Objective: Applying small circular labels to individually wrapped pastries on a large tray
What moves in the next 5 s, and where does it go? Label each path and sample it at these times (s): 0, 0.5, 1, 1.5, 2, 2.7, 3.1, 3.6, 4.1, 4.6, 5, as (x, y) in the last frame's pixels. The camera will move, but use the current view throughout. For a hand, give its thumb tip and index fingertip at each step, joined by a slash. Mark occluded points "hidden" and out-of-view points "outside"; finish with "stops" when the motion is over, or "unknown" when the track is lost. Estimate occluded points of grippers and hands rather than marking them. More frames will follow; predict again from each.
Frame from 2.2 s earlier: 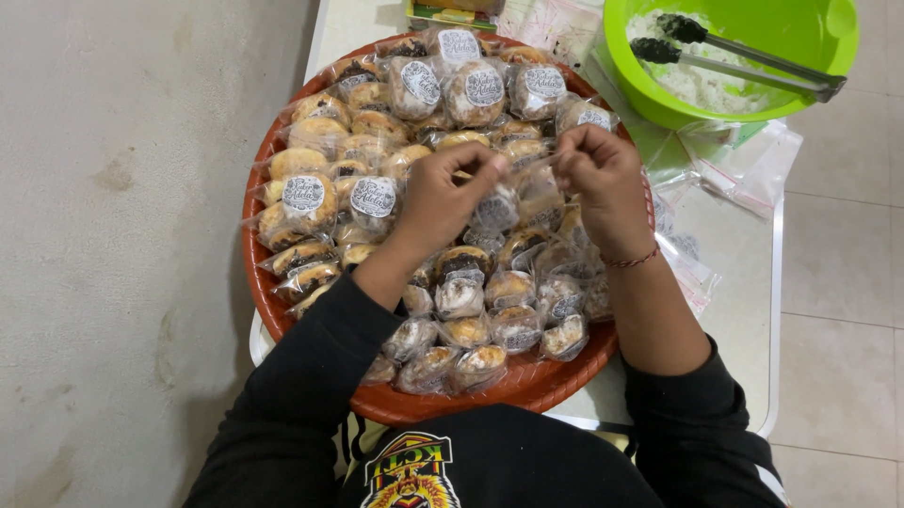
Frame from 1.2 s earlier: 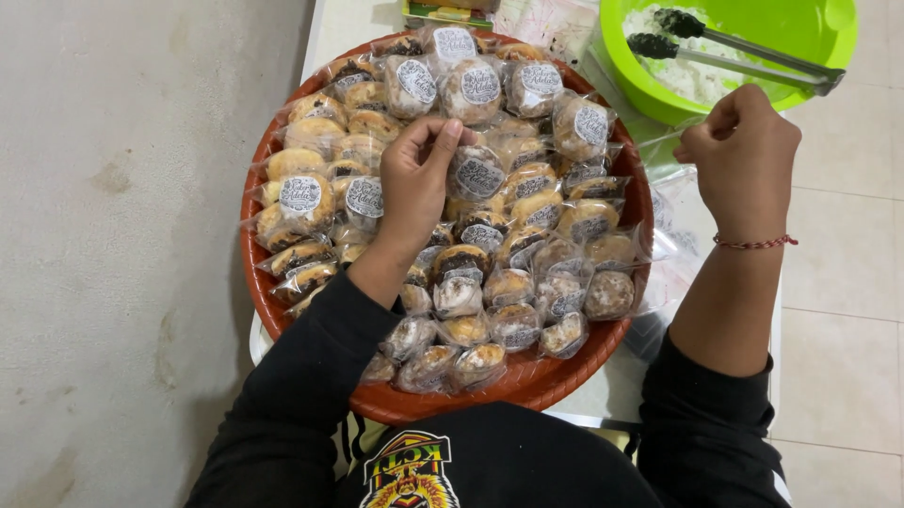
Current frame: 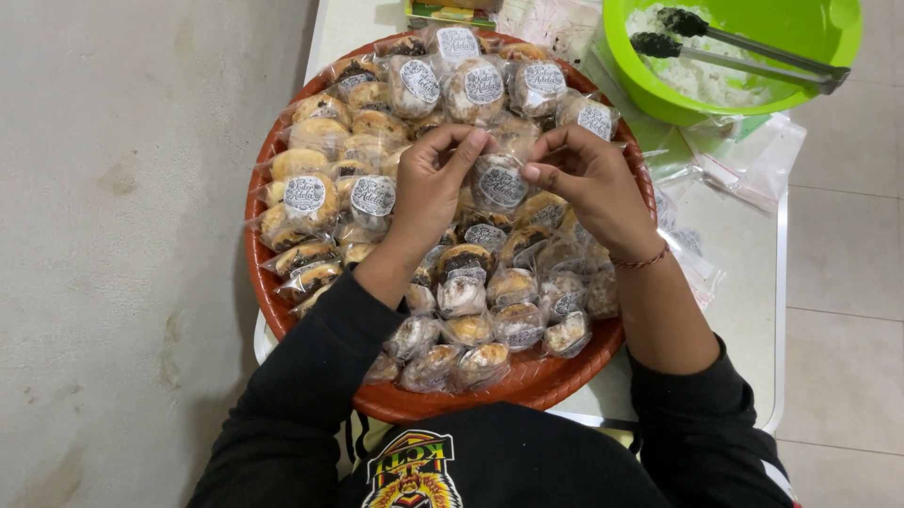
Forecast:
wrapped powdered pastry with round label: (499, 182) (516, 173) (515, 170) (514, 167) (513, 167) (515, 171) (516, 169) (513, 170) (507, 176) stops
left hand: (482, 131)/(491, 139) (497, 142)/(487, 132) (500, 148)/(490, 141) (486, 152)/(480, 148) (510, 168)/(492, 136) (505, 154)/(488, 158) (507, 155)/(487, 158) (497, 148)/(484, 162) (485, 166)/(475, 180) (487, 181)/(485, 160) (477, 167)/(501, 154)
right hand: (516, 174)/(527, 157) (540, 149)/(548, 149) (540, 149)/(552, 148) (542, 154)/(557, 131) (522, 176)/(525, 143) (531, 156)/(534, 160) (534, 153)/(542, 168) (539, 143)/(545, 175) (536, 163)/(545, 192) (532, 179)/(539, 170) (542, 170)/(520, 160)

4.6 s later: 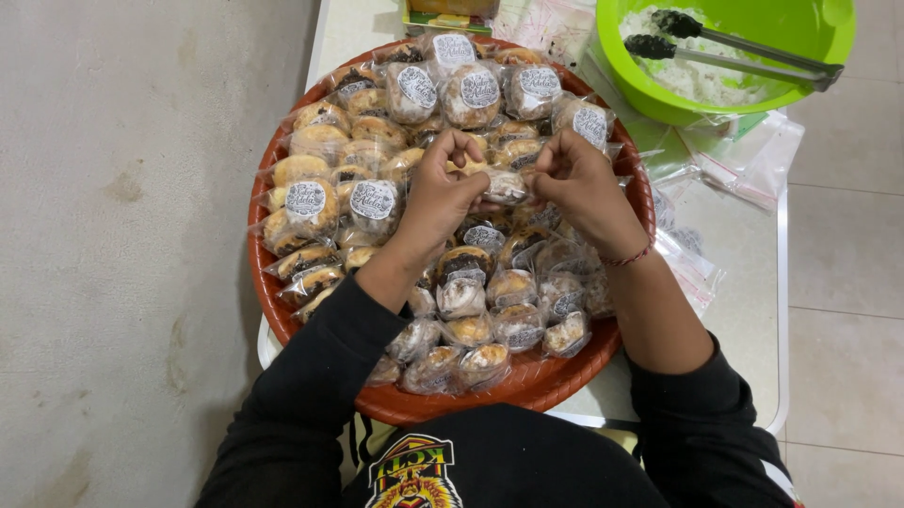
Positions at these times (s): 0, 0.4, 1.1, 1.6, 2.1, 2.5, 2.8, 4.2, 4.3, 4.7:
wrapped powdered pastry with round label: (504, 185) (504, 180) (506, 173) (407, 90) (391, 120) (389, 127) stops
wrapped powdered pastry with round label: (373, 207) (373, 207) (373, 207) (373, 207) (373, 207) (373, 207) (373, 207) (498, 174) (497, 174) (499, 162)
left hand: (484, 182)/(482, 162) (474, 169)/(498, 156) (497, 193)/(496, 157) (408, 117)/(370, 77) (387, 126)/(366, 92) (372, 117)/(377, 98) (330, 114)/(337, 101) (497, 159)/(483, 165) (501, 167)/(483, 150) (481, 143)/(478, 131)
right hand: (529, 180)/(536, 172) (538, 171)/(516, 162) (514, 189)/(530, 167) (528, 147)/(542, 152) (527, 148)/(537, 154) (528, 149)/(537, 155) (527, 147)/(537, 155) (490, 195)/(497, 154) (489, 195)/(497, 154) (499, 176)/(527, 136)

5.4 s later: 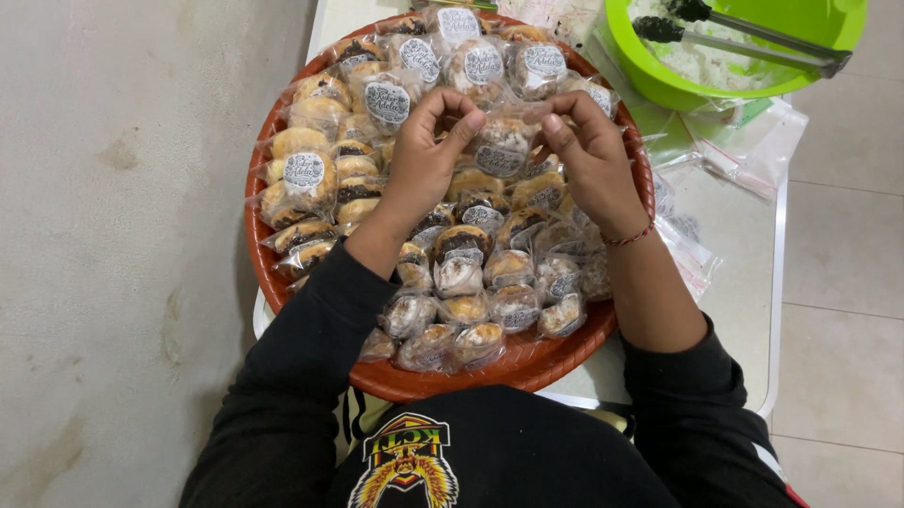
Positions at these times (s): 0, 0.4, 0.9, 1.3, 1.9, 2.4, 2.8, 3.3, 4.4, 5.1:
wrapped powdered pastry with round label: (503, 145) (506, 152) (489, 140) (494, 143) (497, 143) (501, 151) (503, 147) (502, 151) (501, 158) (486, 178)
right hand: (543, 122)/(534, 119) (531, 131)/(535, 134) (538, 129)/(576, 118) (521, 155)/(601, 42) (518, 157)/(574, 50) (529, 129)/(552, 87) (536, 129)/(555, 94) (550, 132)/(542, 108) (535, 126)/(543, 124) (557, 126)/(547, 139)

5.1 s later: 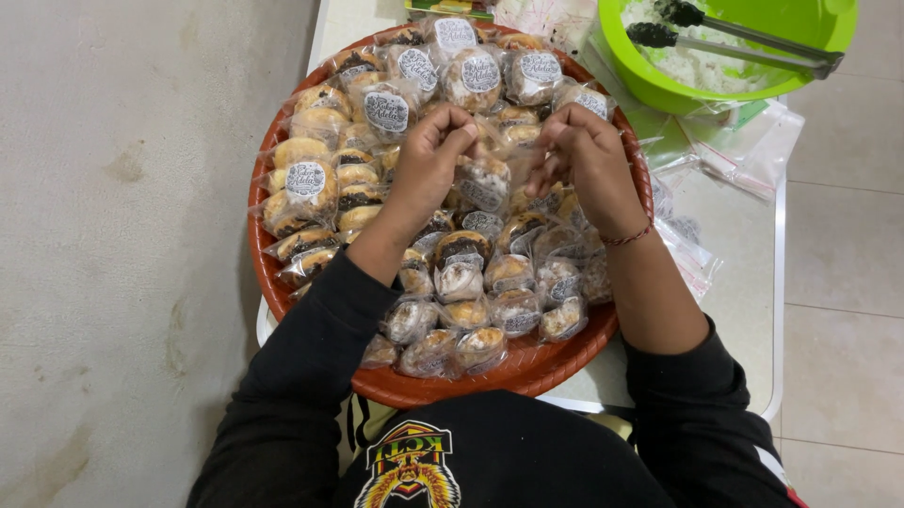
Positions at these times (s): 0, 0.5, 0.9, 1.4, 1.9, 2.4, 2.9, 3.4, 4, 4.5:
wrapped powdered pastry with round label: (483, 183) (494, 213) (492, 215) (495, 221) (489, 207) (497, 220) stops
left hand: (475, 127)/(480, 137) (515, 158)/(507, 167) (514, 162)/(506, 168) (521, 169)/(516, 178) (505, 151)/(501, 160) (522, 169)/(517, 175) (523, 167)/(518, 175) (518, 159)/(513, 169) (518, 164)/(512, 174) (519, 168)/(513, 174)
right hand: (553, 132)/(544, 145) (512, 144)/(501, 159) (506, 167)/(506, 163) (523, 167)/(524, 168) (555, 129)/(547, 130) (517, 177)/(518, 178) (520, 174)/(530, 177) (523, 148)/(510, 146) (533, 167)/(534, 169) (519, 168)/(522, 167)

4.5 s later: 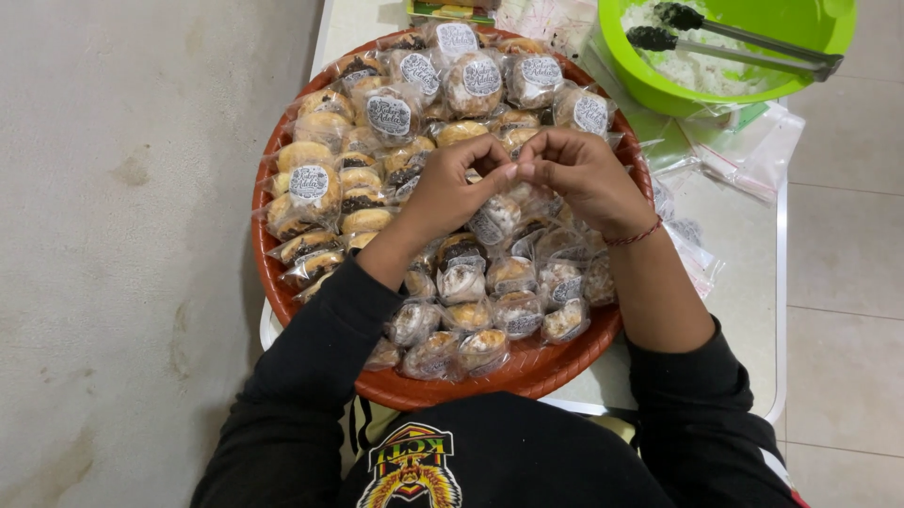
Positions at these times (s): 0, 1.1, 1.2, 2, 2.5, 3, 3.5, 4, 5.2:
right hand: (518, 170)/(521, 169) (529, 144)/(518, 146) (522, 155)/(511, 151) (524, 170)/(521, 164) (522, 177)/(524, 179) (543, 148)/(541, 151) (521, 180)/(522, 178) (528, 180)/(532, 181) (523, 165)/(520, 163)

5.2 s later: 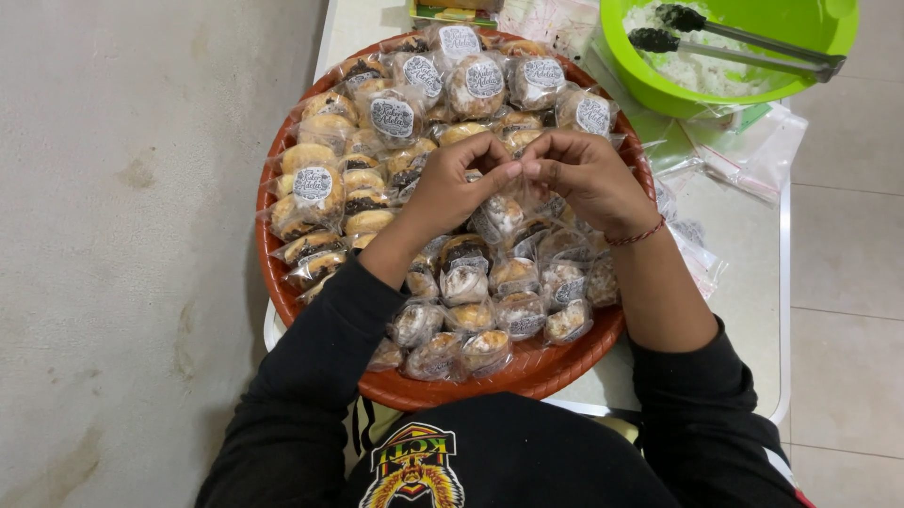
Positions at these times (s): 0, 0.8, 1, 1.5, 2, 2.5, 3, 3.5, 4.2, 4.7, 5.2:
wrapped powdered pastry with round label: (499, 216) (503, 220) (499, 215) (498, 211) (502, 210) (502, 210) (501, 212) (508, 218) (477, 179) (462, 165) (464, 165)
thin clear adhesive backing strip: hidden hidden hidden hidden hidden hidden hidden hidden (519, 150) (580, 140) (665, 140)
left hand: (521, 167)/(512, 173) (526, 168)/(516, 179) (517, 159)/(508, 173) (512, 152)/(511, 153) (518, 156)/(515, 148) (519, 159)/(510, 148) (521, 165)/(512, 162) (527, 172)/(518, 174) (463, 120)/(460, 129) (436, 107)/(434, 117) (439, 107)/(438, 118)
right hand: (525, 167)/(522, 164) (529, 172)/(532, 176) (542, 161)/(542, 165) (538, 139)/(527, 140) (523, 160)/(518, 154) (518, 171)/(519, 164) (523, 171)/(522, 167) (522, 176)/(522, 172) (553, 154)/(555, 164) (636, 152)/(628, 156) (701, 147)/(694, 153)

